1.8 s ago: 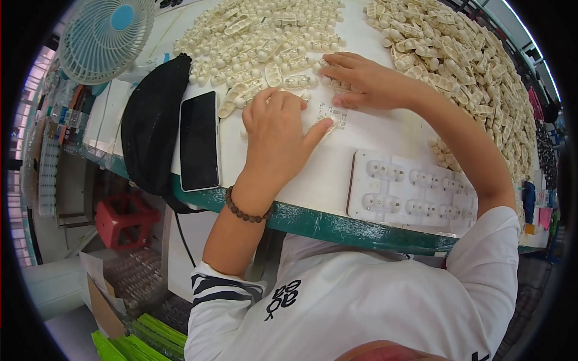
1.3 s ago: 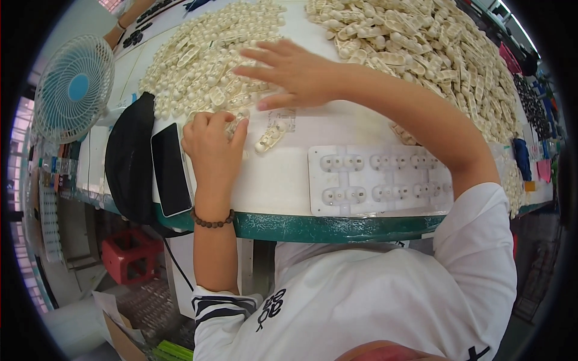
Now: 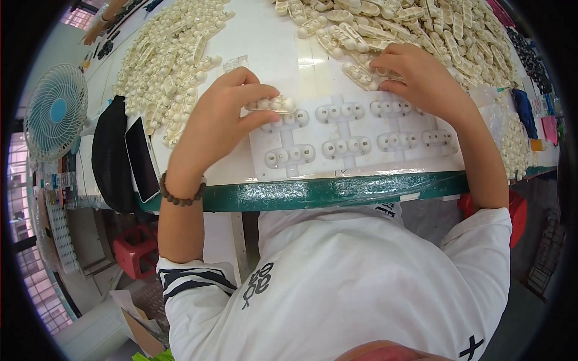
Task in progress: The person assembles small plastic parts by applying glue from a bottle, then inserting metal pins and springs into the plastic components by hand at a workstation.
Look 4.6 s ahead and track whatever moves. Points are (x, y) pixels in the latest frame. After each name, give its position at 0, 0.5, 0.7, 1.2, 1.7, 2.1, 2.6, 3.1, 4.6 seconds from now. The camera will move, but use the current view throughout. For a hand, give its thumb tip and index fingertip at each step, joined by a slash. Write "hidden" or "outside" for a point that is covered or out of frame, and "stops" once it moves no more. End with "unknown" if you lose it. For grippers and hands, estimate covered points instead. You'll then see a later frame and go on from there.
cream plastic pod part: (273, 105) (266, 83) (261, 90) (270, 120) stops
cream plastic pod part: (363, 76) (335, 76) (327, 79) (339, 111) stops
cream plastic pod part: hidden hidden hidden hidden hidden (292, 60) (276, 159) stops
cream plastic pod part: hidden hidden hidden hidden hidden (335, 84) (334, 70) (352, 103) (347, 146)
left hand: (273, 116)/(275, 93) (271, 86)/(275, 75) (267, 96)/(262, 80) (283, 98)/(285, 80) (309, 67)/(293, 56) (291, 67)/(279, 48) (274, 166)/(265, 148) (264, 143)/(259, 122) (284, 56)/(274, 59)
right hand: (384, 81)/(377, 64) (342, 77)/(334, 64) (342, 90)/(334, 73) (359, 93)/(351, 78) (364, 60)/(346, 51) (361, 54)/(336, 50) (343, 65)/(327, 62) (363, 109)/(348, 92) (356, 74)/(345, 59)

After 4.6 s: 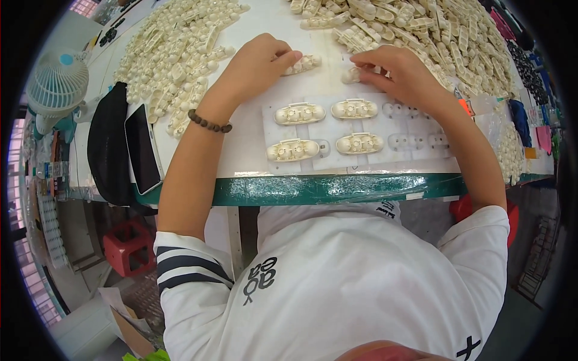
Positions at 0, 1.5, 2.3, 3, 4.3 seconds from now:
cream plastic pod part: (303, 64) (355, 80) (405, 140) stops
cream plastic pod part: (357, 74) (403, 78) (440, 139) stops
cream plastic pod part: hidden hidden (392, 72) (401, 106) (401, 109)
cream plastic pod part: hidden hidden hidden (405, 73) (438, 110)
left hand: (298, 54)/(285, 56) (354, 92)/(351, 71) (392, 84)/(394, 76) (398, 113)/(399, 95) (233, 137)/(229, 117)
right hand: (366, 76)/(357, 62) (413, 91)/(408, 74) (414, 86)/(412, 77) (410, 87)/(409, 75) (440, 121)/(436, 103)

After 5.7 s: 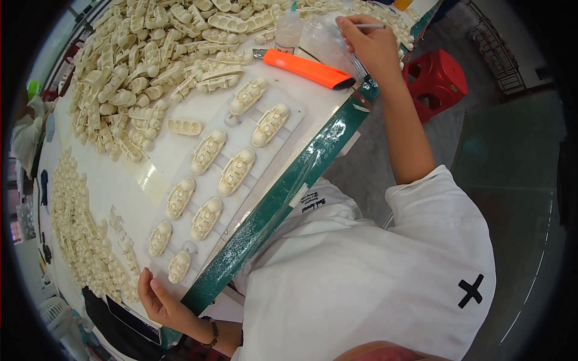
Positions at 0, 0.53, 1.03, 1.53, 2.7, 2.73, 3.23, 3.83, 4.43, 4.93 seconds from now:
clear glue bottle with green needle tip: (289, 31) (289, 31) (289, 31) hidden (165, 163) (163, 171) (177, 191) (169, 195) (196, 182) (215, 146)
thin ribbed metal rod: (368, 26) (383, 74) (208, 277) (151, 304) (165, 270) (165, 270) (173, 278) (171, 277) (168, 278) (155, 283)
cream plastic pod part: (160, 237) (160, 237) (160, 237) (160, 237) (169, 232) (168, 233) (172, 233) (170, 233) (171, 232) (167, 238)
left hand: (151, 281)/(145, 271) (158, 308)/(152, 292) (153, 290)/(175, 261) (117, 304)/(141, 313) (171, 254)/(151, 238) (170, 254)/(149, 239) (174, 267)/(153, 249) (170, 269)/(151, 250) (172, 258)/(152, 249) (157, 263)/(148, 265)
right hand: (341, 20)/(340, 28) (396, 82)/(365, 82) (226, 261)/(180, 239) outside (136, 187)/(149, 148) (135, 199)/(150, 153) (163, 234)/(170, 162) (148, 233)/(163, 166) (167, 218)/(182, 145) (188, 183)/(197, 125)

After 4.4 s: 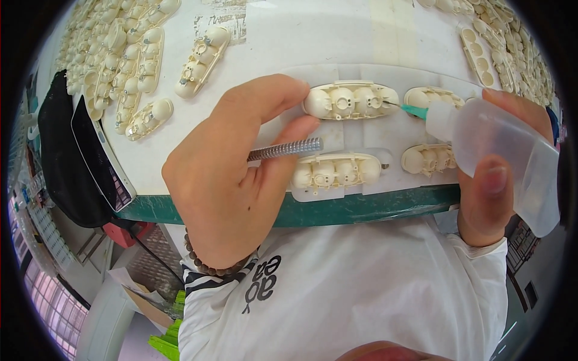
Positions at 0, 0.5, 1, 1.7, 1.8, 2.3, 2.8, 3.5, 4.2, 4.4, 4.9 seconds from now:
clear glue bottle with green needle tip: (501, 155) (516, 151) (510, 149) (521, 149) (521, 148) (530, 157) (524, 148) (531, 147) (538, 155) (544, 159) (545, 167)
thin ribbed metal rod: (257, 154) (219, 143) (207, 129) (202, 127) (198, 128) (204, 119) (199, 117) (196, 119) (190, 110) (183, 137) (497, 104)
left hand: (290, 127)/(286, 86) (251, 111)/(235, 102) (243, 94)/(227, 100) (247, 102)/(219, 108) (245, 103)/(216, 109) (236, 83)/(212, 111) (229, 85)/(205, 115) (226, 85)/(202, 116) (212, 81)/(197, 109) (259, 80)/(228, 100) (492, 124)/(504, 99)
right hand: (484, 154)/(487, 81) (505, 151)/(499, 91) (502, 154)/(497, 95) (516, 135)/(512, 94) (515, 137)/(511, 99) (535, 164)/(530, 123) (525, 148)/(524, 120) (533, 142)/(535, 124) (547, 156)/(546, 141) (554, 168)/(548, 143) (559, 181)/(549, 144)

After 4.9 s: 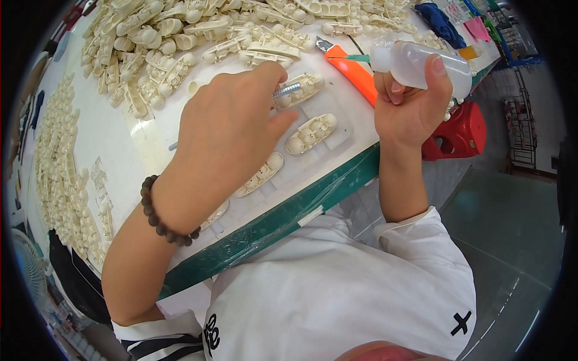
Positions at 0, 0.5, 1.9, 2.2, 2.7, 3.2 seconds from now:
clear glue bottle with green needle tip: (424, 68) (419, 67) (442, 78) (451, 77) (452, 77) (449, 72)
thin ribbed metal rod: (274, 94) (263, 81) (298, 24) (346, 19) (315, 32) (272, 56)
cream plastic pod part: (299, 90) (298, 86) (302, 41) hidden hidden hidden
cream plastic pod part: hidden hidden hidden hidden (320, 5) (290, 94)
left hand: (287, 114)/(279, 80) (284, 101)/(276, 76) (300, 54)/(299, 24) (336, 23)/(334, 17) (307, 5)/outside (292, 97)/(277, 89)
right hand: (444, 59)/(395, 42) (430, 61)/(398, 49) (468, 83)/(416, 42) (486, 92)/(434, 45) (484, 90)/(431, 48) (479, 86)/(434, 46)

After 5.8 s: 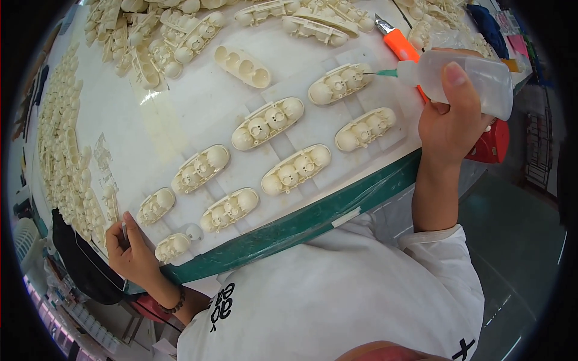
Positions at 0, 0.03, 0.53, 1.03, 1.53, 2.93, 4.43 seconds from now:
clear glue bottle with green needle tip: (462, 82) (462, 81) (479, 91) (213, 285) (205, 281) (267, 279) (314, 254)
thin ribbed metal rod: (125, 232) (125, 232) (137, 244) (155, 244) (159, 242) (174, 251) (164, 249)
cream plastic pod part: (172, 246) (172, 246) (172, 246) (172, 246) (172, 246) (199, 228) (205, 224)
left hand: (125, 215)/(128, 225) (124, 214)/(128, 225) (138, 223)/(136, 227) (162, 233)/(151, 233) (167, 236)/(154, 234) (191, 246)/(164, 227) (151, 241)/(148, 231)
right hand: (439, 65)/(442, 65) (438, 63)/(440, 65) (499, 106)/(476, 65) (197, 306)/(204, 200) (207, 309)/(197, 214) (248, 299)/(265, 188) (278, 273)/(319, 172)

